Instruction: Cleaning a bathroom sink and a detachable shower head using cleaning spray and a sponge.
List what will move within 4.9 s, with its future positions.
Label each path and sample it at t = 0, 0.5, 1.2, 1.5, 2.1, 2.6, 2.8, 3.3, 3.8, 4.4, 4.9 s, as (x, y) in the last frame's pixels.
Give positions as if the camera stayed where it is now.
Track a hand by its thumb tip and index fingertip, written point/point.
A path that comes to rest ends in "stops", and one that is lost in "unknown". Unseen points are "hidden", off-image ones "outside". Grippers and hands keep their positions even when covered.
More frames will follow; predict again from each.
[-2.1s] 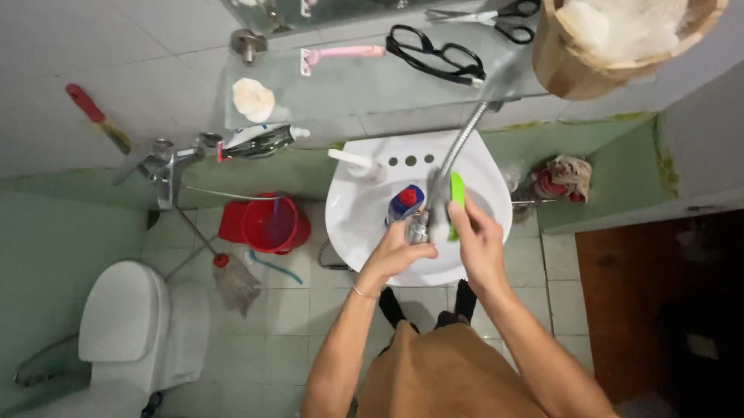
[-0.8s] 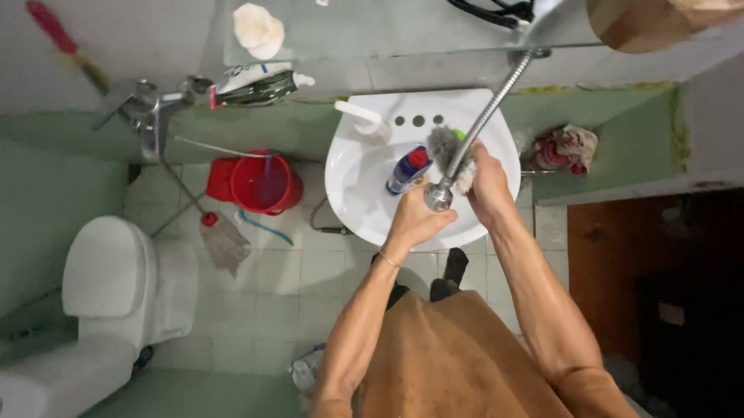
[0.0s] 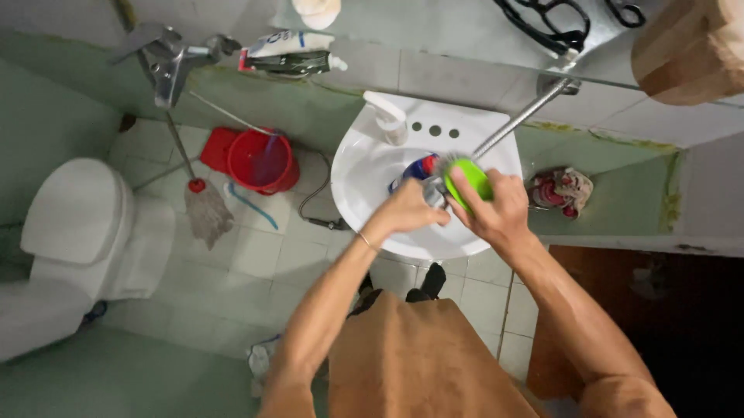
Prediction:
green scrub brush: (466, 181) (448, 180) (450, 189) (442, 174) (452, 195) (435, 154) (440, 173) (471, 203) (441, 153) (451, 172) (471, 211)
left hand: (446, 220)/(438, 207) (443, 211)/(427, 200) (418, 184)/(409, 167) (421, 179)/(412, 178) (430, 197)/(416, 183) (432, 194)/(419, 190) (429, 188)/(419, 186) (429, 196)/(420, 190) (433, 196)/(422, 190) (441, 210)/(430, 192) (452, 216)/(444, 206)
right hand: (452, 196)/(454, 173) (435, 199)/(432, 166) (435, 203)/(436, 166) (422, 179)/(432, 151) (437, 210)/(442, 177) (420, 168)/(425, 135) (425, 188)/(428, 150) (455, 218)/(462, 185) (466, 145)/(446, 158) (477, 164)/(459, 166) (493, 195)/(468, 197)

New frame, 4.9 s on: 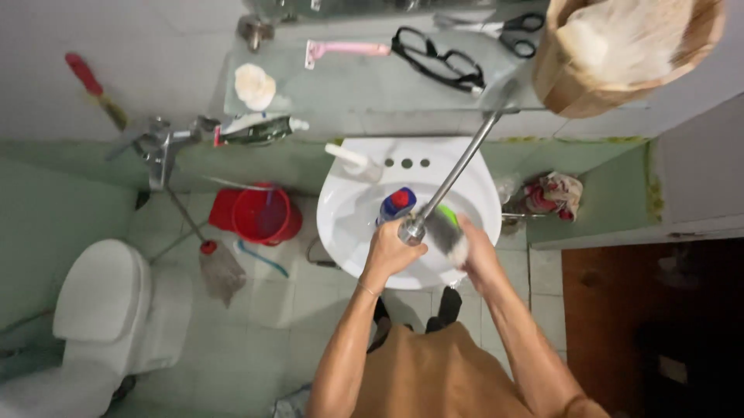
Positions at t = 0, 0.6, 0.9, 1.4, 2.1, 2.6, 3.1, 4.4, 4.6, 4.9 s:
green scrub brush: (446, 232) (481, 127) (497, 99) (495, 99) hidden hidden (546, 97) (467, 155) (453, 140) (464, 111)
chrome spray head on flexible hose: (412, 231) (415, 223) (414, 223) (404, 222) (408, 226) (396, 223) stops
left hand: (423, 242)/(414, 234) (436, 243)/(424, 238) (438, 238)/(418, 238) (424, 226)/(409, 222) (437, 232)/(421, 214) (456, 288)/(429, 277) (530, 278)/(515, 267) (461, 151)/(441, 156) (458, 135)/(437, 136) (465, 103)/(453, 95)
right hand: (462, 215)/(442, 219) (473, 141)/(487, 122) (485, 106)/(516, 93) (479, 106)/(505, 96) (500, 106)/(507, 104) (534, 103)/(543, 85) (538, 111)/(543, 83) (513, 106)/(513, 105) (516, 89)/(513, 99) (558, 147)/(557, 163)

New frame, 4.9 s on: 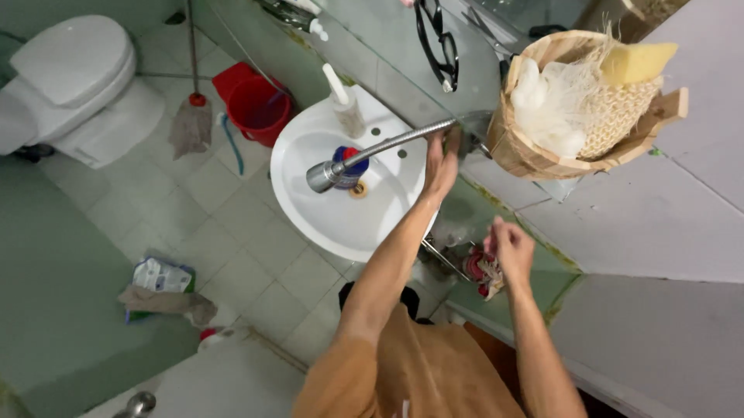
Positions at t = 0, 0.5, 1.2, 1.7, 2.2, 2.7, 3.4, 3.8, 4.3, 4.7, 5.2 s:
green scrub brush: (452, 140) hidden hidden hidden hidden (429, 188) (388, 212) (362, 219) (352, 184) (331, 196) (322, 202)
white pump bottle: (346, 110) (346, 110) (346, 110) (346, 110) (346, 110) (346, 110) (346, 110) (345, 90) (262, 27) outside outside
left hand: (455, 133)/(454, 123) (480, 135)/(476, 125) (483, 148)/(473, 140) (466, 143)/(454, 131) (479, 146)/(477, 147) (444, 188)/(410, 178) (321, 178)/(300, 145) (350, 96)/(331, 65) (245, 6)/outside outside outside
right hand: (498, 222)/(490, 236) (502, 244)/(492, 253) (527, 252)/(518, 261) (526, 243)/(514, 253) (512, 236)/(500, 244) (469, 221)/(465, 212) (384, 217)/(398, 217) (350, 224)/(373, 220) (341, 185)/(364, 187) (322, 193)/(350, 206) (313, 197)/(335, 211)

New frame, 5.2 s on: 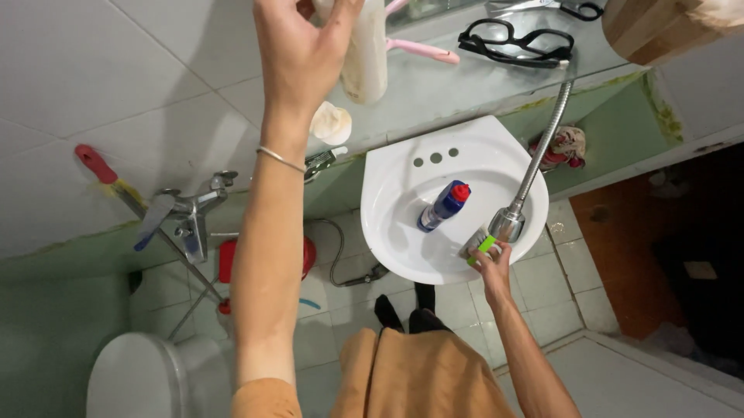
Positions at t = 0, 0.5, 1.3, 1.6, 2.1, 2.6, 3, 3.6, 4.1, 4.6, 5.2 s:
green scrub brush: (479, 246) (496, 244) (405, 176) (383, 162) (415, 154) (466, 140) (429, 195) (412, 226) (445, 205) (439, 188) (423, 191)
white pump bottle: (363, 46) (358, 31) stops
blue Vim cleaner bottle with red cap: (444, 206) (444, 206) (283, 251) (255, 251) (280, 260) (284, 268) (280, 275) (274, 290) (294, 292) (282, 303) (291, 306)
left hand: outside (471, 218)/(431, 180) (301, 244)/(276, 233) (266, 241)/(247, 234) (293, 256)/(275, 242) (301, 263)/(274, 245) (295, 271)/(277, 262) (302, 269)/(274, 252) (313, 275)/(290, 256) (281, 327)/(268, 303) (308, 301)/(284, 278)
right hand: (473, 252)/(493, 240) (496, 237)/(517, 222) (419, 168)/(426, 155) (460, 145)/(465, 147) (425, 159)/(431, 159) (388, 166)/(401, 163) (426, 192)/(438, 188) (440, 195)/(450, 201) (425, 211)/(431, 210) (440, 183)/(449, 187) (415, 196)/(427, 177)

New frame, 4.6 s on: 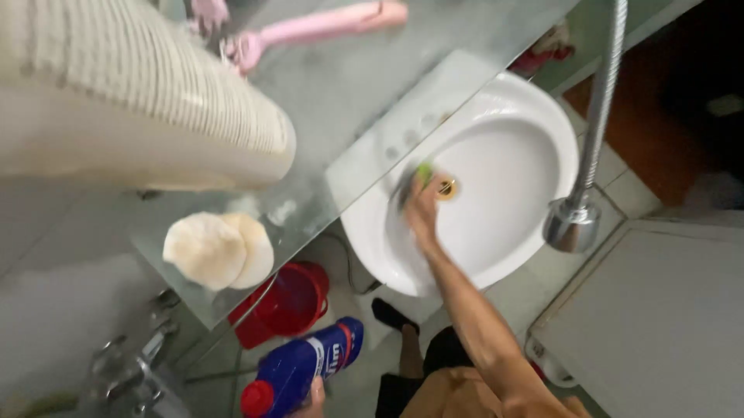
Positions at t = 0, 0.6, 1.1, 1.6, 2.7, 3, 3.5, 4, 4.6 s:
green scrub brush: (418, 179) (401, 199) (394, 155) (579, 138) (414, 264) (401, 300) (365, 237) (364, 222) (429, 215)
blue Vim cleaner bottle with red cap: (303, 366) (314, 373) (320, 368) hidden (349, 405) outside (301, 414) (313, 367) (333, 358)
left hand: (313, 414)/(287, 391) (327, 381)/(289, 363) (338, 383)/(317, 364) unknown
right hand: (418, 174)/(430, 169) (394, 209)/(400, 179) (386, 177)/(396, 153) (573, 169)/(559, 144) (409, 281)/(412, 256) (404, 312)/(391, 295) (359, 255)/(359, 230) (358, 230)/(358, 202) (434, 224)/(428, 204)

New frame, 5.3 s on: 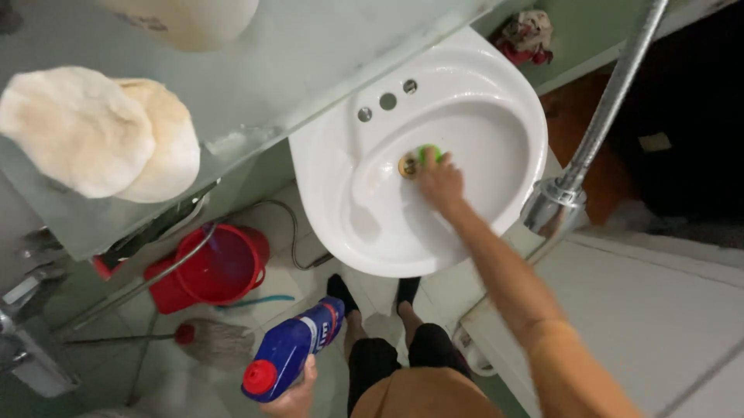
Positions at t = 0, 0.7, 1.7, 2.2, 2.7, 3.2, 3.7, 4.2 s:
green scrub brush: (429, 157) (430, 153) (416, 166) (427, 136) (435, 127) (423, 137) (403, 146) (402, 178)
blue Vim cleaner bottle with red cap: (293, 347) (289, 347) (288, 350) (277, 336) (265, 330) (264, 332) (269, 334) (276, 346)
left hand: (307, 356)/(274, 350) (306, 360)/(273, 353) (300, 360)/(261, 345) (287, 360)/(257, 335) (267, 334)/(243, 313) (272, 332)/(260, 314) (281, 344)/(256, 320) (286, 355)/(257, 338)
right hand: (418, 173)/(425, 158) (414, 171)/(418, 153) (408, 178)/(412, 155) (411, 147)/(429, 126) (411, 138)/(424, 121) (396, 148)/(410, 125) (391, 154)/(399, 135) (399, 177)/(401, 154)

